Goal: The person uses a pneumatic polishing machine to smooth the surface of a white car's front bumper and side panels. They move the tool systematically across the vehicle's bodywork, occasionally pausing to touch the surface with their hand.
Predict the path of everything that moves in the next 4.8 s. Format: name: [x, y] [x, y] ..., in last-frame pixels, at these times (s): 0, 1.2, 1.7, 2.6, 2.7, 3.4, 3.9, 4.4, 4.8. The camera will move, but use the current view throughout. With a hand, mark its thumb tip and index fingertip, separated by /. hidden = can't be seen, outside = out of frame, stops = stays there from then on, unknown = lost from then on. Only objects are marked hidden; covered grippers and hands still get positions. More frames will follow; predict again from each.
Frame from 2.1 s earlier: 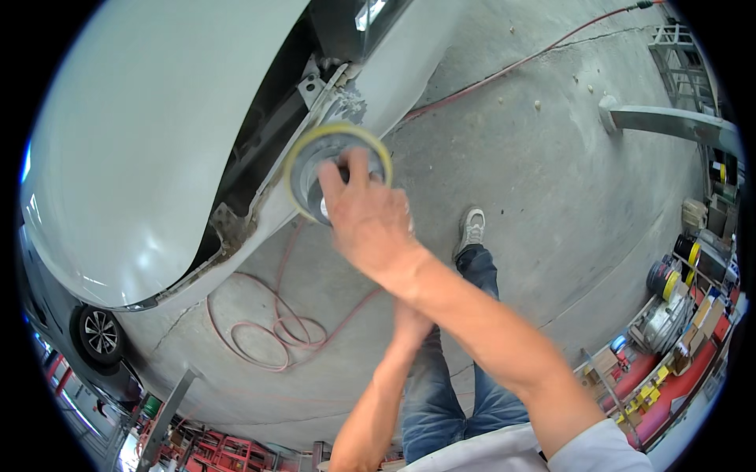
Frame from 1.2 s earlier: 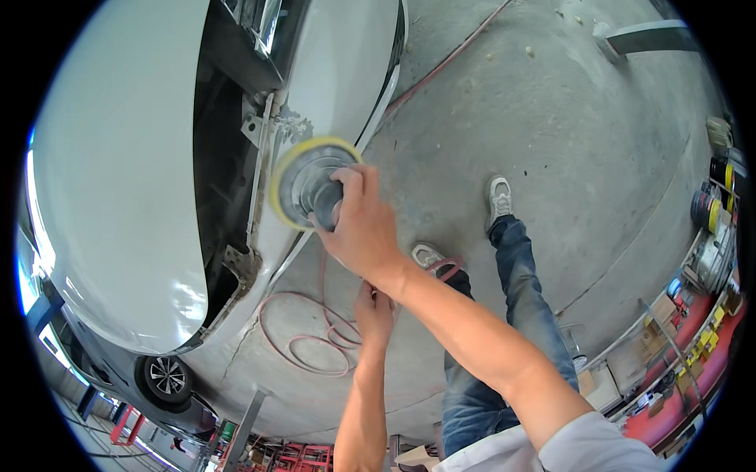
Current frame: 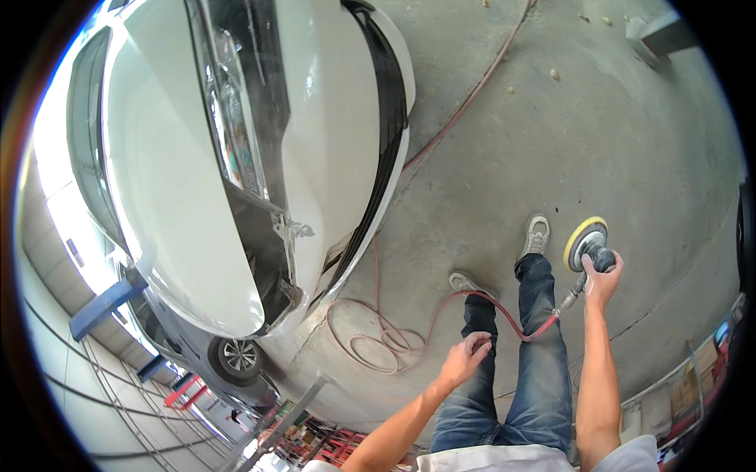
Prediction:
pneumatic sander with yellow pad: [592, 250] [340, 125] [338, 133] [333, 135] [335, 134] [341, 130] [343, 137] [453, 192] [449, 207]
red air hose: [484, 297] [357, 244] [358, 243] [353, 243] [354, 243] [368, 235] [369, 234] [372, 295] [385, 275]
left hand: [488, 345]/[487, 335] [207, 199]/[188, 176] [206, 199]/[188, 176] [207, 199]/[190, 176] [207, 199]/[189, 176] [206, 200]/[188, 176] [205, 199]/[189, 176] [432, 241]/[440, 236] [443, 235]/[451, 231]
right hand: [587, 255]/[612, 250] [345, 147]/[349, 112] [343, 151]/[348, 115] [335, 153]/[344, 114] [339, 152]/[346, 113] [345, 150]/[350, 118] [350, 150]/[356, 114] [451, 192]/[458, 178] [441, 208]/[458, 190]

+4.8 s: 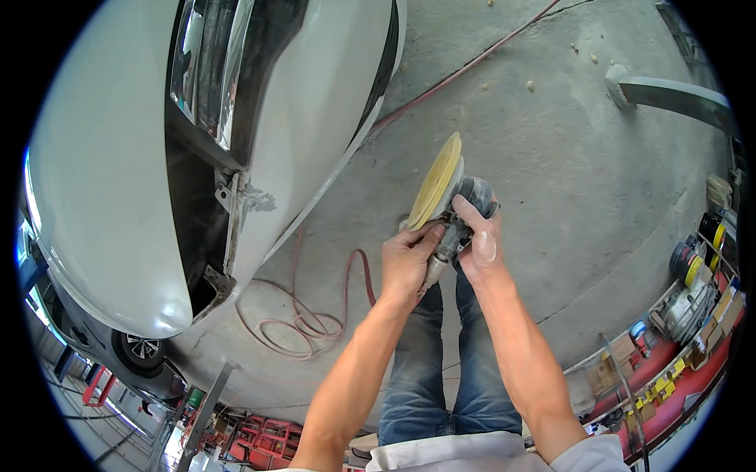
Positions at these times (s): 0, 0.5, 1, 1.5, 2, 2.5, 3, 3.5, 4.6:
pneumatic sander with yellow pad: [452, 198] [373, 103] [369, 75] [353, 79] [344, 76] [349, 89] [369, 49] [344, 120] [549, 210]
red air hose: [366, 271] [386, 238] [382, 220] [379, 225] [376, 223] [376, 228] [385, 202] hidden [495, 239]
left hand: [439, 228]/[442, 223] [144, 223]/[126, 189] [107, 192]/[89, 153] [105, 193]/[88, 153] [106, 195]/[88, 154] [103, 194]/[88, 155] [102, 195]/[86, 155] [102, 198]/[86, 158] [123, 60]/[100, 27]
right hand: [454, 200]/[464, 181] [370, 128]/[411, 87] [358, 105]/[395, 64] [349, 105]/[382, 61] [344, 99]/[378, 52] [352, 117]/[380, 72] [360, 74]/[401, 35] [350, 146]/[382, 106] [544, 217]/[564, 215]

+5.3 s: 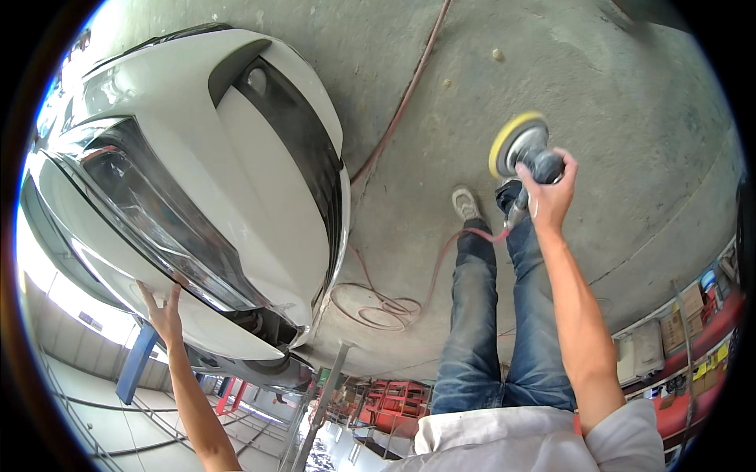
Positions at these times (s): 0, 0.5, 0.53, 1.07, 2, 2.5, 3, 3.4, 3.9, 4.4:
pneumatic sander with yellow pad: [528, 155] outside outside [346, 19] [313, 52] [301, 56] [295, 58] [298, 55] [298, 60] [312, 59]
red air hose: [472, 231] [453, 113] [451, 104] [418, 63] [376, 83] [375, 73] [375, 83] [373, 89] [366, 89] [365, 103]
left hand: [173, 287]/[138, 281] [176, 285]/[147, 278] [179, 277]/[149, 268] [185, 159]/[151, 149] [178, 172]/[141, 168] [176, 176]/[137, 171] [174, 175]/[138, 172] [172, 183]/[135, 178] unknown
right hand: [521, 164]/[555, 151] outside outside [349, 26]/[359, 4] [314, 60]/[320, 41] [304, 58]/[308, 38] [300, 62]/[308, 43] [300, 58]/[311, 41] [296, 60]/[306, 45] [306, 59]/[321, 48]

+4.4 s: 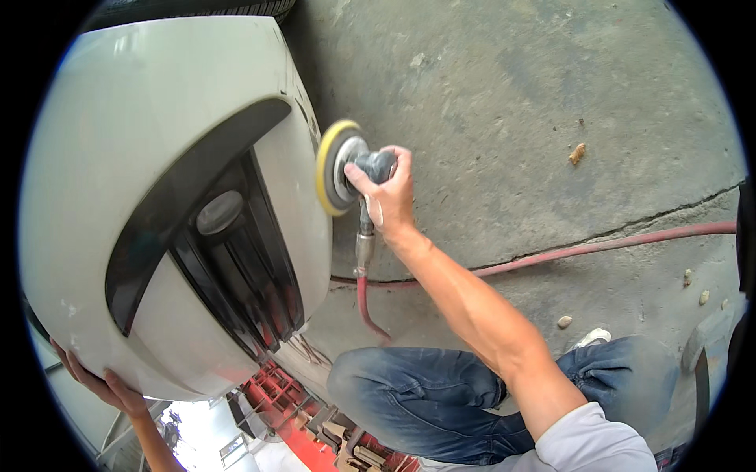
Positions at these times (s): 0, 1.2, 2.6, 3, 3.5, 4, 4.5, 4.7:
pneumatic sander with yellow pad: [353, 168] [356, 198] [335, 176] [346, 201] [372, 203] [374, 82] [309, 81] [312, 56]
red air hose: [367, 320] [367, 328] [403, 318] [394, 326] [421, 315] [427, 252] [387, 219] [371, 201]
left hand: [104, 373]/[63, 345] [99, 371]/[64, 343] [100, 372]/[65, 344] [100, 373]/[65, 345] [100, 366]/[70, 341] [69, 323]/[39, 295] unknown
right hand: [344, 166]/[380, 151] [345, 214]/[382, 192] [332, 192]/[367, 150] [342, 204]/[369, 176] [371, 196]/[399, 169] [368, 92]/[411, 58] [309, 86]/[348, 47] [304, 73]/[345, 35]

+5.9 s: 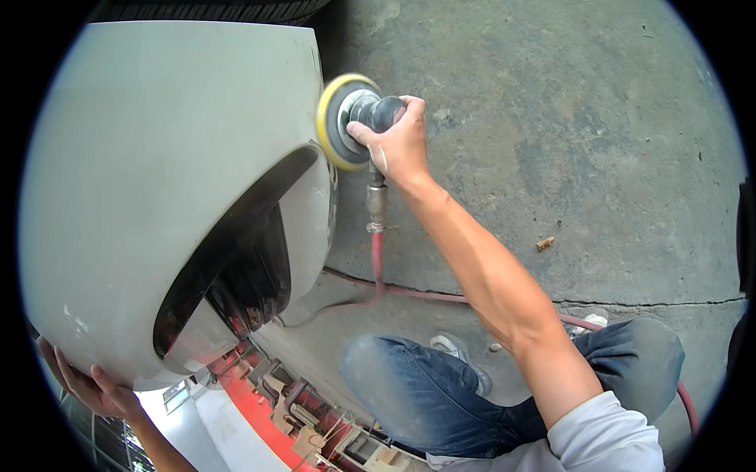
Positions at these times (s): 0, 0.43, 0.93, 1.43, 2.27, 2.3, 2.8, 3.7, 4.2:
pneumatic sander with yellow pad: [358, 119] [368, 157] [356, 181] [353, 151] [360, 130] [359, 130] [355, 159] [361, 162] [357, 197]
red air hose: [378, 271] [368, 304] [361, 321] [360, 304] [382, 286] [383, 286] [381, 307] [363, 311] [339, 334]
left hand: [91, 370]/[55, 342] [90, 367]/[55, 342] [348, 313]/[328, 287] [375, 307]/[372, 308] [398, 302]/[391, 290] [399, 302]/[391, 290] [401, 322]/[399, 322] [382, 325]/[378, 326] [353, 342]/[347, 344]
right hand: [349, 128]/[398, 102] [355, 165]/[402, 145] [350, 182]/[388, 166] [346, 155]/[390, 136] [351, 135]/[397, 113] [350, 135]/[396, 112] [346, 165]/[388, 140] [349, 169]/[392, 151] [345, 199]/[385, 188]

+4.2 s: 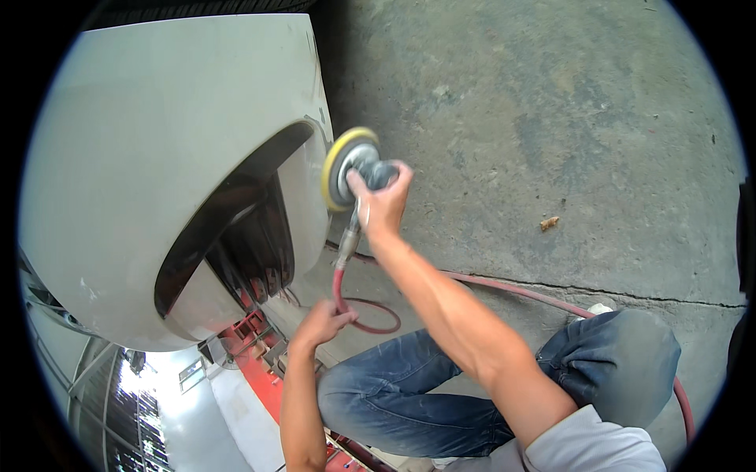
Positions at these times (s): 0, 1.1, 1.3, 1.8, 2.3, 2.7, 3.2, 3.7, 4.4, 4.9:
pneumatic sander with yellow pad: [360, 170] [361, 213] [351, 190] [349, 238] [350, 217] [349, 143] [334, 82] [313, 56] [298, 45] [324, 48]
red air hose: [341, 306] [327, 326] [324, 318] [325, 340] [342, 326] [393, 285] [393, 235] [388, 205] [385, 191] [396, 189]
left hand: [355, 315]/[349, 317] [340, 333]/[333, 336] [339, 325]/[335, 327] [334, 340]/[332, 343] [355, 332]/[354, 332] [362, 306]/[361, 296] [105, 320]/[82, 297] [99, 320]/[71, 291] [100, 323]/[71, 298] [97, 321]/[68, 297]
right hand: [348, 172]/[388, 162] [350, 209]/[385, 206] [341, 198]/[381, 190] [338, 241]/[373, 233] [350, 208]/[365, 209] [347, 130]/[377, 126] [323, 86]/[369, 57] [309, 62]/[356, 32] [294, 54]/[338, 19] [315, 52]/[358, 20]

